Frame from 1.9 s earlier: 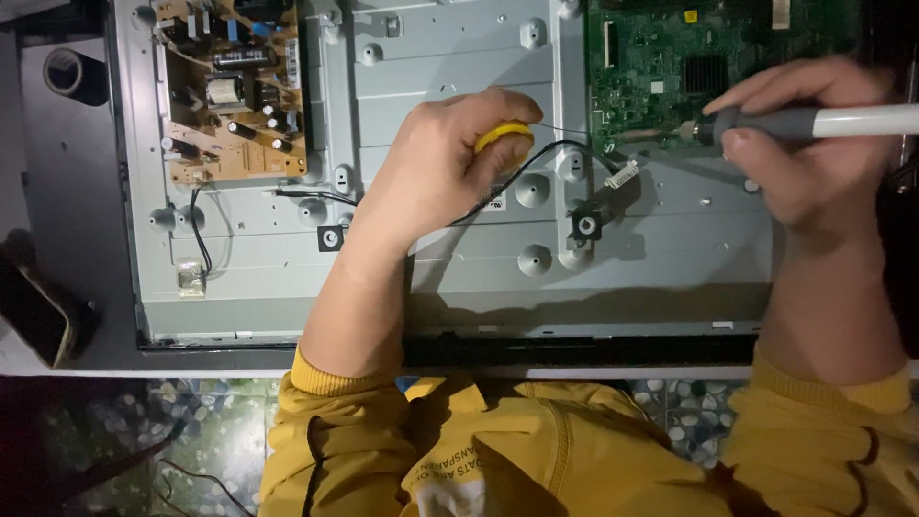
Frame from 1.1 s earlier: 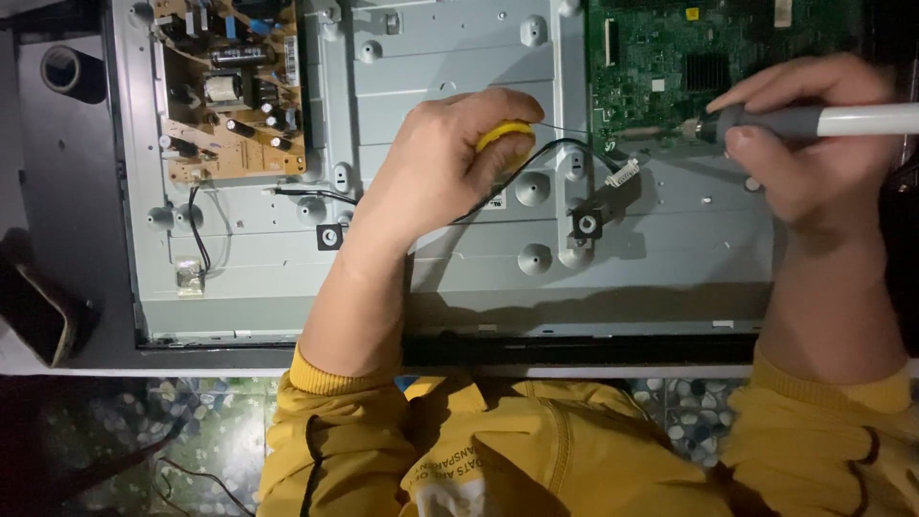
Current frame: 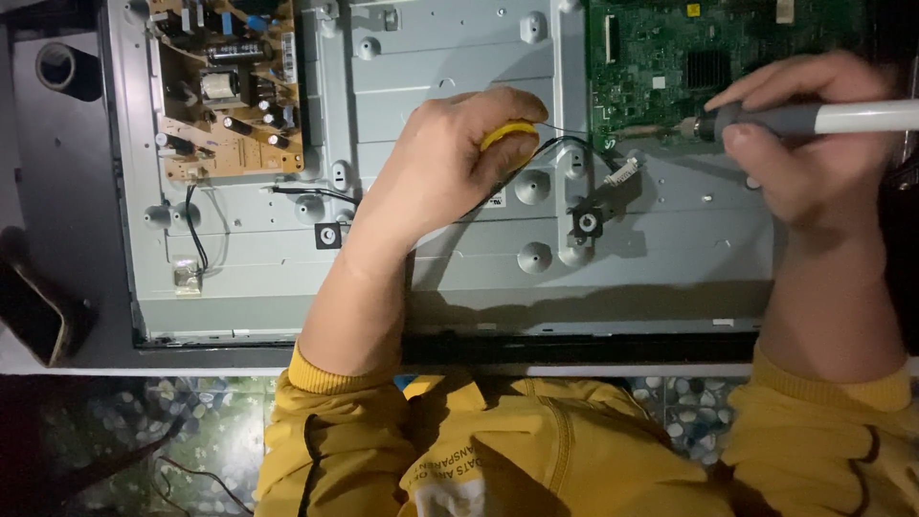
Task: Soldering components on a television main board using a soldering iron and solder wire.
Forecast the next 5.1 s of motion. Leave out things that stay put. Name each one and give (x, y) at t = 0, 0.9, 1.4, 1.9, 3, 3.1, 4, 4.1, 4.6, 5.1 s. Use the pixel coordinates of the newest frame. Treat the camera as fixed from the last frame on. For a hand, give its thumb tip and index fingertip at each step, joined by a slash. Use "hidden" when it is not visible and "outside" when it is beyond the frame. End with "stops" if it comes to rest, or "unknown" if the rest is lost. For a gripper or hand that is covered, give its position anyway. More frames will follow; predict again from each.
white and gray soldering iron: (808, 119) (828, 133) (814, 147) (799, 152) outside outside (882, 98) stops
yellow spool of solder wire: (508, 135) (518, 138) (519, 139) (518, 139) (564, 152) (594, 144) (588, 134) (588, 132) (591, 139) (588, 140)
left hand: (528, 137)/(537, 126) (541, 144)/(545, 126) (542, 144)/(543, 127) (543, 144)/(545, 128) (587, 156)/(597, 136) (612, 147)/(623, 131) stops
right hand: (728, 128)/(752, 102) (744, 128)/(771, 107) (732, 144)/(758, 121) (719, 150)/(743, 126) (822, 87)/(858, 70) (835, 78)/(860, 69) (785, 99)/(822, 81) stops

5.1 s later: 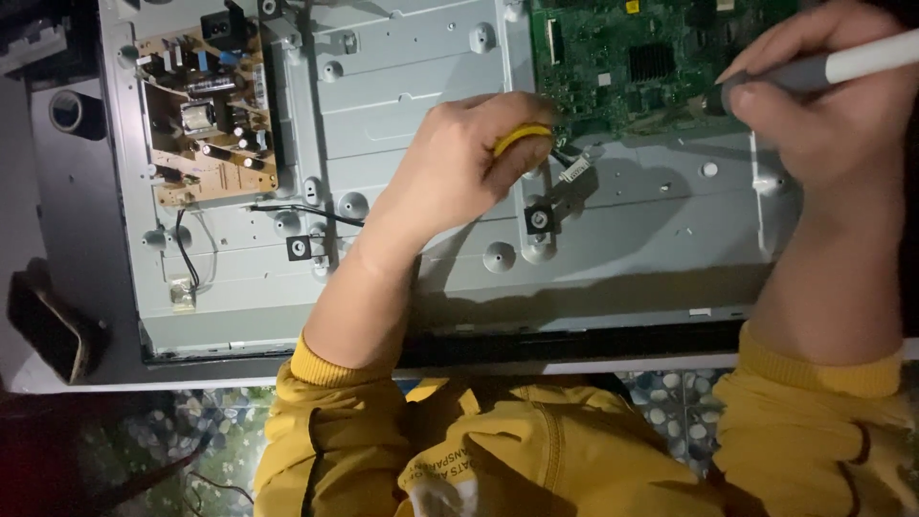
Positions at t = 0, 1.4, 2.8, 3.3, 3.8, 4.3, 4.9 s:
white and gray soldering iron: (820, 70) (783, 162) (763, 477) outside (895, 125) (882, 87) (834, 112)
yellow spool of solder wire: (523, 136) (524, 136) (533, 132) (533, 132) (531, 126) (545, 128) (536, 134)
left hand: (546, 137)/(551, 126) (545, 138)/(549, 125) (550, 125)/(560, 112) (546, 129)/(566, 111) (554, 124)/(562, 100) (567, 132)/(567, 119) (558, 138)/(557, 123)
right hand: (729, 81)/(757, 61) (708, 157)/(721, 153) (722, 471)/(663, 388) outside/(647, 432) (847, 163)/(840, 99) (767, 94)/(817, 76) (728, 121)/(769, 101)

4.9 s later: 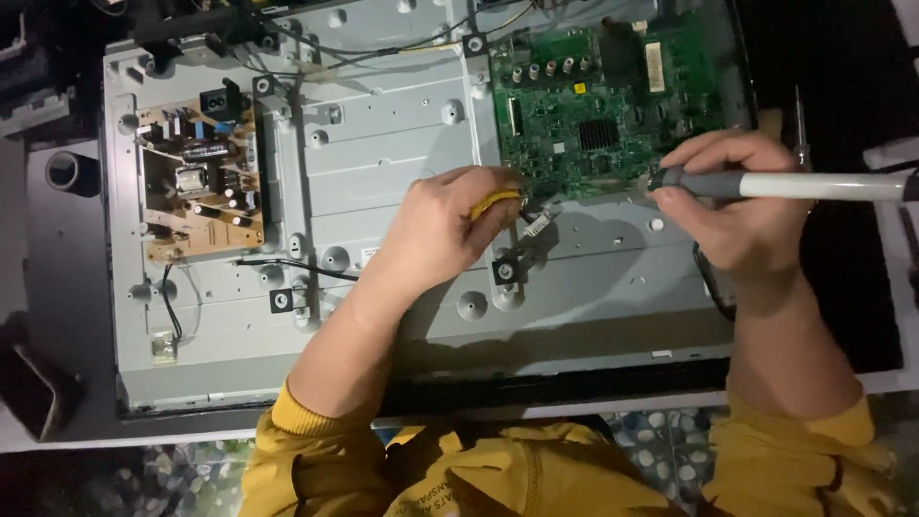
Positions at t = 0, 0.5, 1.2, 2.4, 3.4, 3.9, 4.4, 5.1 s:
white and gray soldering iron: (741, 184) (736, 184) (735, 181) (734, 181) (776, 177) (756, 184) stops
yellow spool of solder wire: (495, 201) (497, 201) (497, 202) (501, 205) (516, 210) stops
left hand: (515, 204)/(513, 192) (513, 204)/(514, 191) (516, 205)/(516, 190) (519, 210)/(519, 200) (527, 213)/(533, 201) (532, 210)/(534, 192) stops
right hand: (660, 188)/(689, 174) (658, 187)/(684, 174) (656, 187)/(679, 172) (655, 189)/(683, 169) (690, 171)/(723, 164) (676, 181)/(703, 171) stops

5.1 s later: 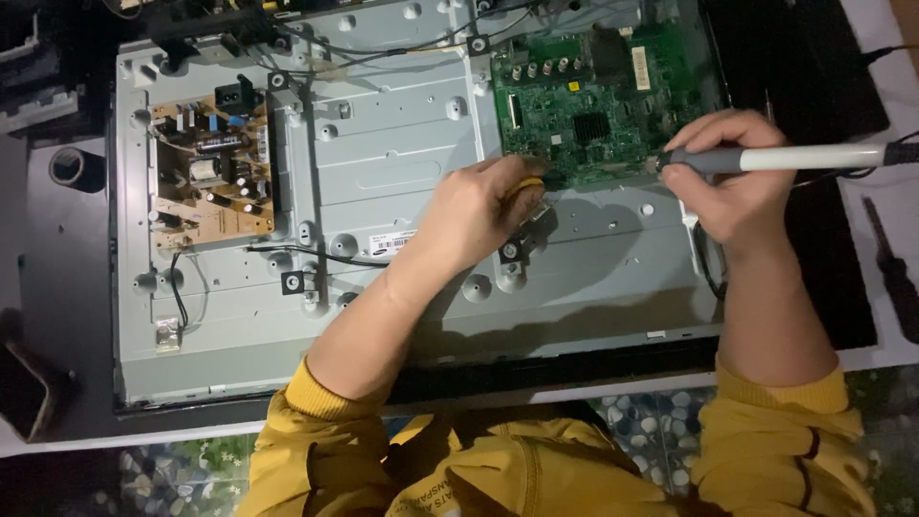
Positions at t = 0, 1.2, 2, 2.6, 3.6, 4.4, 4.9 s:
white and gray soldering iron: (740, 159) (743, 155) (752, 171) stops
right hand: (667, 165)/(691, 151) (669, 160)/(695, 146) (678, 170)/(704, 159) stops

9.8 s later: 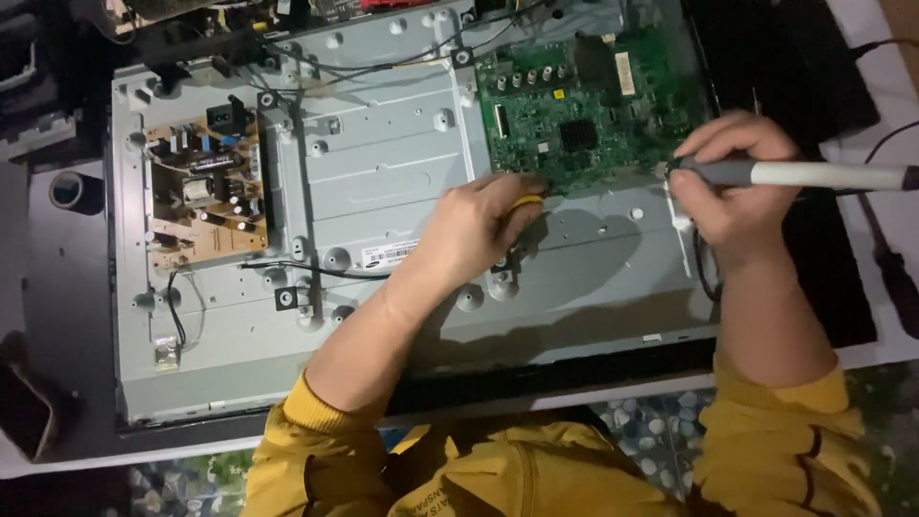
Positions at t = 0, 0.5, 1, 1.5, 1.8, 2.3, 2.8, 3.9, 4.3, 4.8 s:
white and gray soldering iron: (751, 174) (737, 176) (732, 180) (731, 182) (730, 183) (731, 184) (727, 184) (780, 175) (677, 243) (698, 212)
yellow spool of solder wire: (526, 201) (529, 202) (528, 203) (528, 201) (527, 203) (527, 203) (527, 203) (562, 183) (591, 216) (569, 194)
left hand: (536, 207)/(533, 196) (539, 206)/(541, 189) (537, 209)/(541, 187) (535, 207)/(539, 184) (536, 208)/(538, 190) (538, 209)/(542, 188) (538, 208)/(542, 186) (584, 196)/(589, 176) (615, 224)/(623, 197) (589, 203)/(600, 150)
right hand: (678, 167)/(705, 159) (667, 172)/(689, 167) (661, 175)/(683, 167) (658, 174)/(681, 168) (659, 177)/(682, 169) (658, 180)/(682, 170) (657, 179)/(680, 170) (726, 152)/(754, 142) (634, 195)/(644, 182) (683, 166)/(676, 179)

